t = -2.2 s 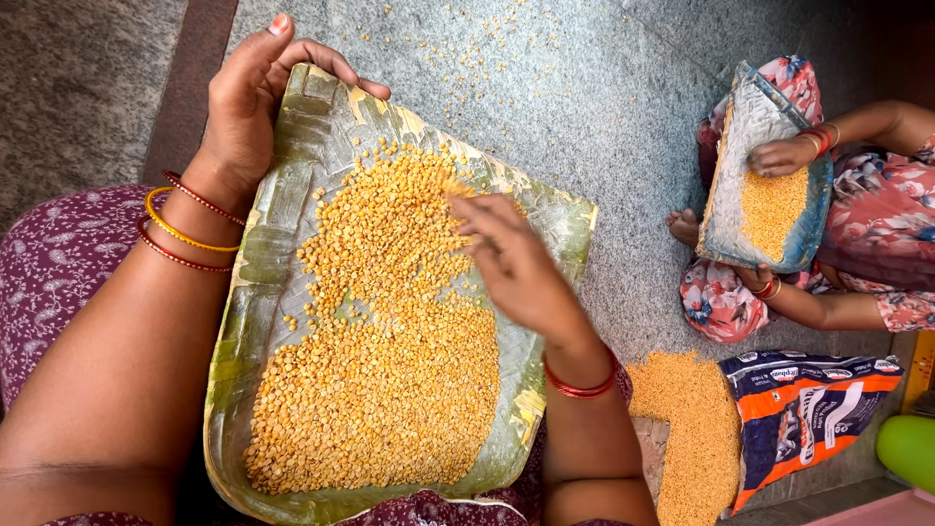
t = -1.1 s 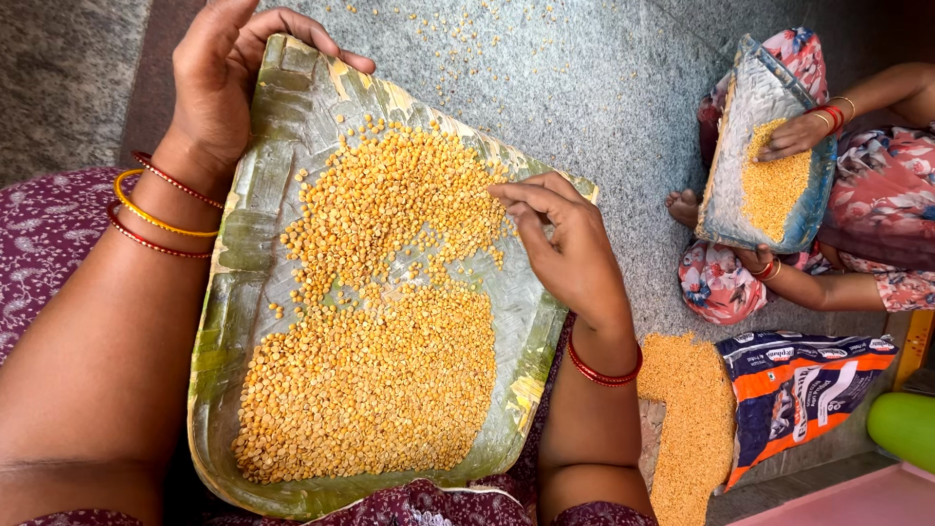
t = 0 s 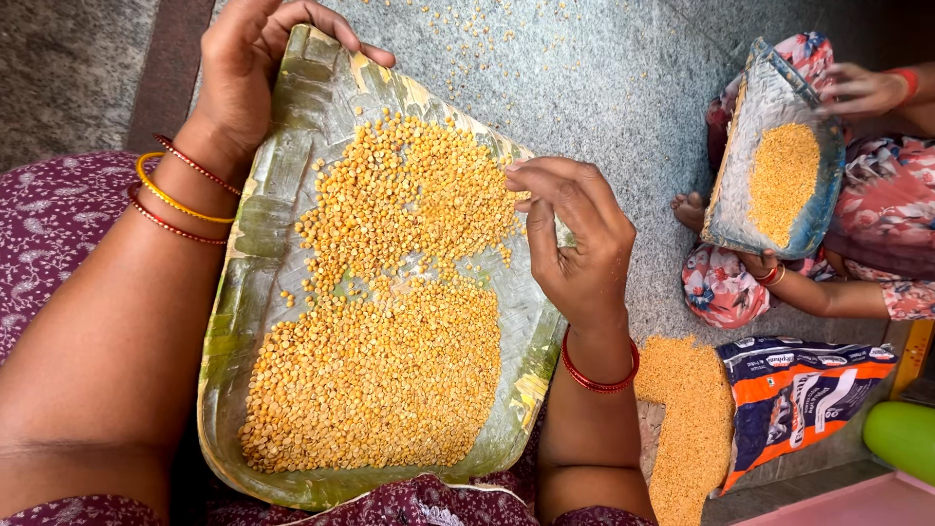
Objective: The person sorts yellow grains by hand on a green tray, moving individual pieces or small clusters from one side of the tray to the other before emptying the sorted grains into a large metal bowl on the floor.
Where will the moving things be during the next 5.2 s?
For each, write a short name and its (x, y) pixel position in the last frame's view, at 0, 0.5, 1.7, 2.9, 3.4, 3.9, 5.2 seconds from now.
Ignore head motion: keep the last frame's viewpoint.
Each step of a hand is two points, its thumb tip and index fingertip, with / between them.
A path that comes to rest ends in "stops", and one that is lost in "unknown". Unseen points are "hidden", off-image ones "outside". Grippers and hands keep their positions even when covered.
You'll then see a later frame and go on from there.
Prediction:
green winnowing tray of yellow grains: (392, 273) (392, 272) (391, 271) (377, 280) stops
right hand: (535, 190)/(514, 172) (481, 193)/(477, 180) (542, 157)/(528, 123) (411, 188)/(414, 180) (411, 193)/(410, 182) (395, 198)/(394, 191) (433, 216)/(401, 171)

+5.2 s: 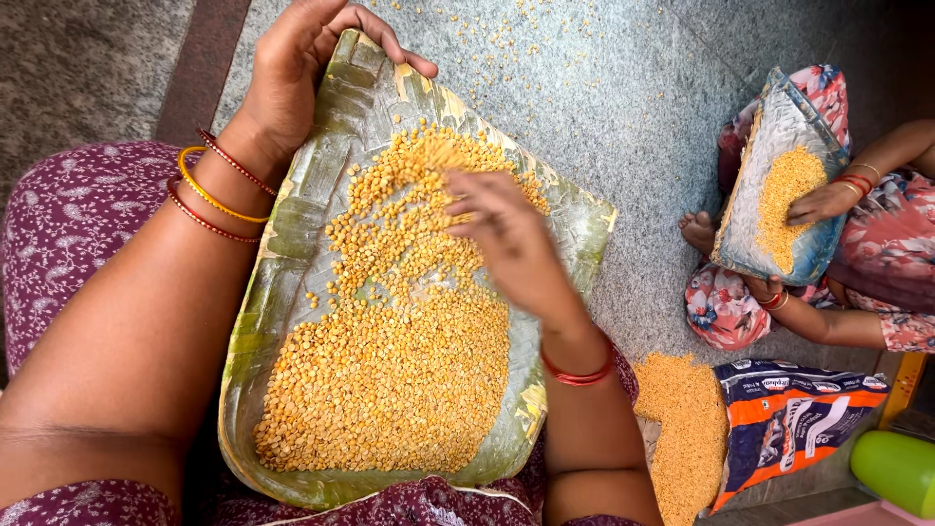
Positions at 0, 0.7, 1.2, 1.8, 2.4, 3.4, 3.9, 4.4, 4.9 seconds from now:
right hand: (467, 218)/(442, 172) (534, 188)/(524, 170) (517, 184)/(503, 157) (551, 179)/(538, 157) (507, 175)/(508, 157) (503, 172)/(504, 158) (578, 146)/(586, 109) (500, 202)/(449, 208) (549, 197)/(529, 180)

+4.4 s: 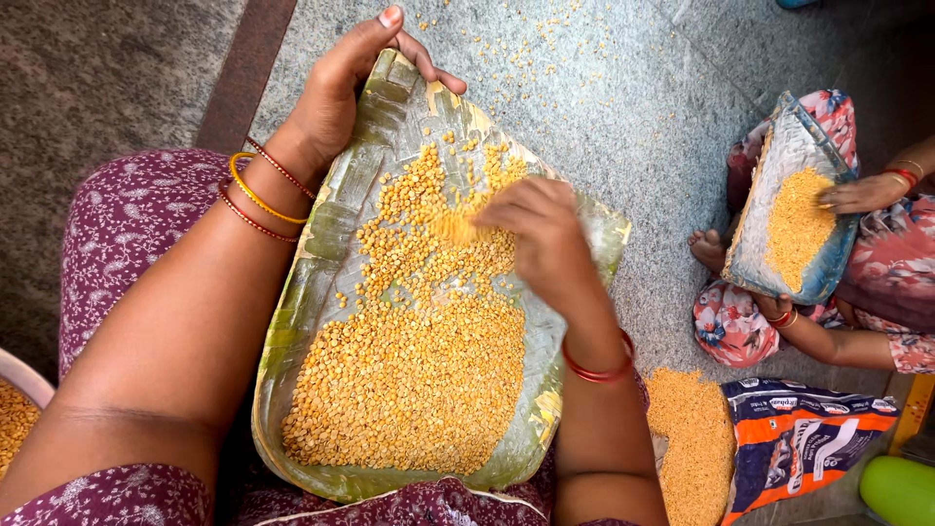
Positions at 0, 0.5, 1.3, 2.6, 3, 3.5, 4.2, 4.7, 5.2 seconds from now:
left hand: (386, 13)/(426, 80) (380, 15)/(422, 82) (381, 16)/(420, 82) (373, 11)/(423, 78) (378, 8)/(424, 76) (363, 9)/(417, 76) (361, 7)/(417, 74) (371, 13)/(423, 80) (374, 14)/(420, 78)
right hand: (521, 212)/(475, 217) (567, 208)/(548, 192) (453, 245)/(451, 232) (603, 183)/(599, 166) (533, 221)/(516, 202) (570, 212)/(547, 199) (548, 209)/(525, 185) (545, 202)/(529, 168) (441, 248)/(436, 232)

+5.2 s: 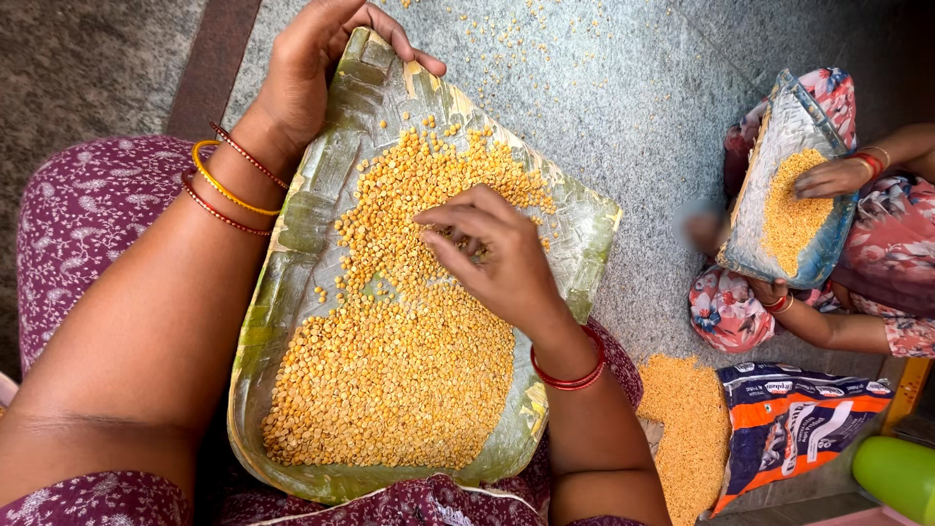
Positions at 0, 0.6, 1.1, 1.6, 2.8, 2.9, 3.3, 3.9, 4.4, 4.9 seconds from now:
left hand: outside/(399, 57) outside/(397, 63) outside/(399, 58) outside/(393, 51) outside/(395, 52) outside/(396, 53) outside/(388, 55) outside/(384, 43) outside/(389, 48) outside/(392, 50)
right hand: (426, 241)/(421, 224) (418, 233)/(415, 219) (485, 216)/(477, 203) (553, 187)/(551, 171) (545, 190)/(543, 181) (607, 165)/(606, 141) (552, 243)/(549, 240) (565, 180)/(549, 148) (437, 241)/(426, 223) (427, 244)/(421, 227)

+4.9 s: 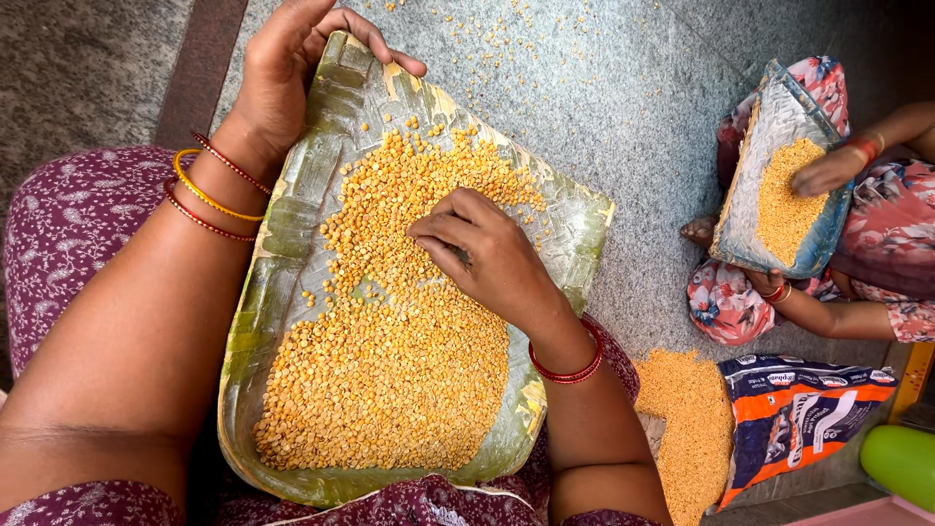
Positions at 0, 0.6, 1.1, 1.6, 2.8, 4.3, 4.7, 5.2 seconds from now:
right hand: (421, 248)/(414, 231) (420, 249)/(418, 236) (424, 237)/(421, 227) (419, 251)/(416, 237) (493, 200)/(470, 168) (520, 220)/(482, 189) (497, 297)/(461, 300) (554, 200)/(529, 184)

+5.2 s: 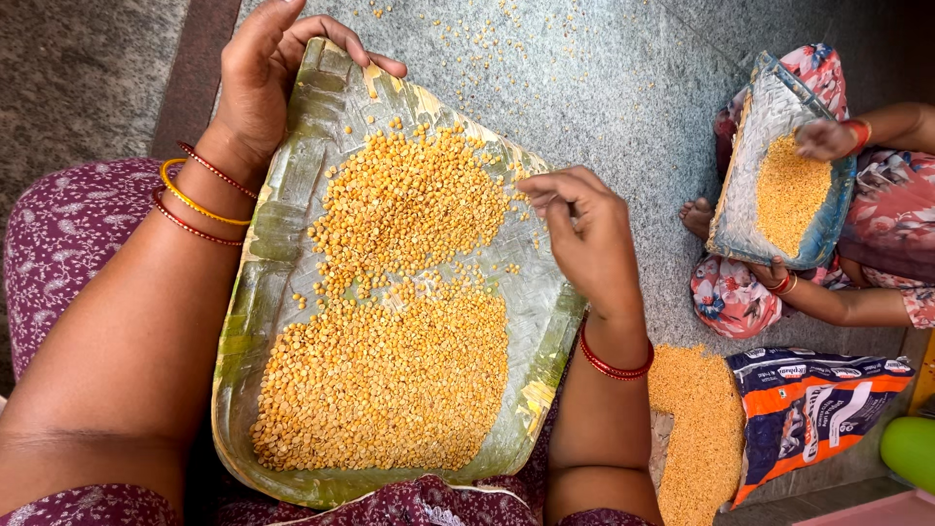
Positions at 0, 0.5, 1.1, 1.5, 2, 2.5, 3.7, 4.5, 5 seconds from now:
left hand: outside/(360, 64) outside/(357, 68) outside/(359, 61) outside/(353, 60) outside/(358, 45) outside/(356, 68) (283, 1)/(359, 65) (281, 1)/(363, 66) outside/(366, 59)
right hand: (549, 197)/(523, 181) (567, 197)/(556, 182) (527, 200)/(513, 190) (539, 225)/(516, 219) (504, 200)/(483, 198) (373, 259)/(355, 225) (492, 269)/(467, 265) (521, 226)/(518, 213) (401, 313)/(344, 285)

